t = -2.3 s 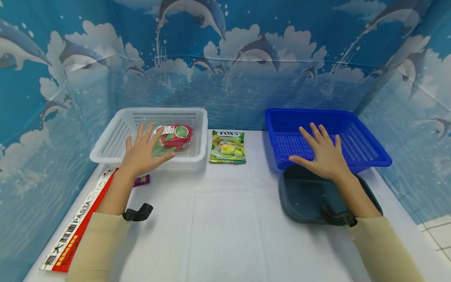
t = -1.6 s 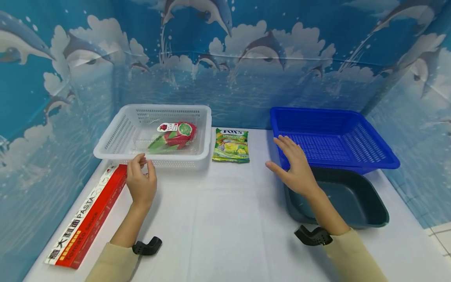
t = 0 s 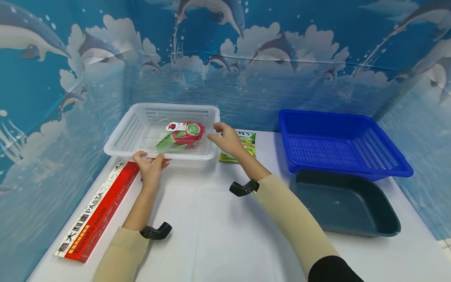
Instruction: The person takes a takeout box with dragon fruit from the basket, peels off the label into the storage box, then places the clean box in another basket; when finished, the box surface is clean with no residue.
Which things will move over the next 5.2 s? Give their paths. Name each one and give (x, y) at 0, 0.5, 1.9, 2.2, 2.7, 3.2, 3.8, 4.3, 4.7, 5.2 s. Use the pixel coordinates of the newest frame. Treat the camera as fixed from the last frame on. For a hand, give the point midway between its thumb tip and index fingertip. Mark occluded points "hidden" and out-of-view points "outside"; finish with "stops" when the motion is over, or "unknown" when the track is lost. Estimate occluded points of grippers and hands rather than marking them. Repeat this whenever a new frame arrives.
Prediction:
clear takeout box with dragon fruit: (178, 136) (178, 136) (170, 135) (171, 135) (171, 132) (177, 127) (196, 121) (210, 121) (223, 125) (237, 129)
white and red fruit label: (176, 127) (176, 127) (168, 125) (169, 124) (168, 121) (175, 116) (196, 109) (211, 109) (223, 113) (240, 118)
right hand: (217, 129) (201, 125) (197, 124) (198, 124) (201, 120) (211, 115) (233, 108) (249, 108) (262, 111) (279, 118)

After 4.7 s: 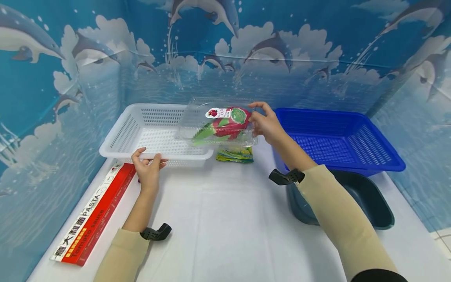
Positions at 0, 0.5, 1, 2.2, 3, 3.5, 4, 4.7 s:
clear takeout box with dragon fruit: (218, 125) (232, 129) (242, 136) (249, 170) (243, 195) (239, 203) (237, 203) (235, 204)
white and red fruit label: (218, 113) (235, 117) (245, 125) (248, 159) (243, 185) (239, 196) stops
right hand: (257, 111) (274, 117) (286, 125) (293, 156) (285, 183) (279, 193) stops

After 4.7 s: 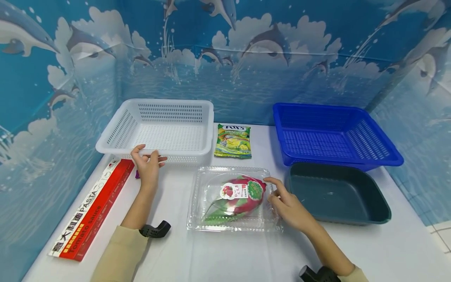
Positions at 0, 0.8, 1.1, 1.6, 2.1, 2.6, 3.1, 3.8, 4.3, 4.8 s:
white and red fruit label: (234, 191) (234, 191) (234, 191) (232, 192) (232, 192) (231, 192) (232, 192) (239, 186) (251, 184) (264, 184)
left hand: (158, 148) (199, 167) (206, 176) (206, 181) stops
right hand: (273, 188) (262, 183) (253, 187) (252, 188) (251, 188) (250, 190) (249, 185) (257, 178) (272, 177) (286, 178)

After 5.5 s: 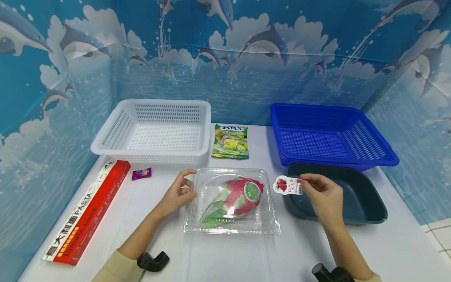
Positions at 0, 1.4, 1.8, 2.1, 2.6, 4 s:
white and red fruit label: (288, 186) (304, 194) (304, 195) stops
left hand: (203, 183) (203, 183) (203, 182) (203, 182) (203, 182) (205, 193)
right hand: (309, 178) (324, 187) (321, 188) (321, 188) (321, 188) (330, 173)

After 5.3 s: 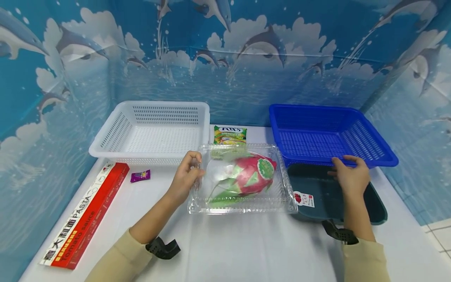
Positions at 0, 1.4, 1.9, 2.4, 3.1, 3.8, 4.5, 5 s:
clear takeout box with dragon fruit: (242, 178) (270, 137) (290, 122) (308, 122) (323, 125) (317, 137) (319, 139) (323, 138)
left hand: (208, 167) (239, 123) (257, 107) (276, 105) (301, 108) (308, 118) stops

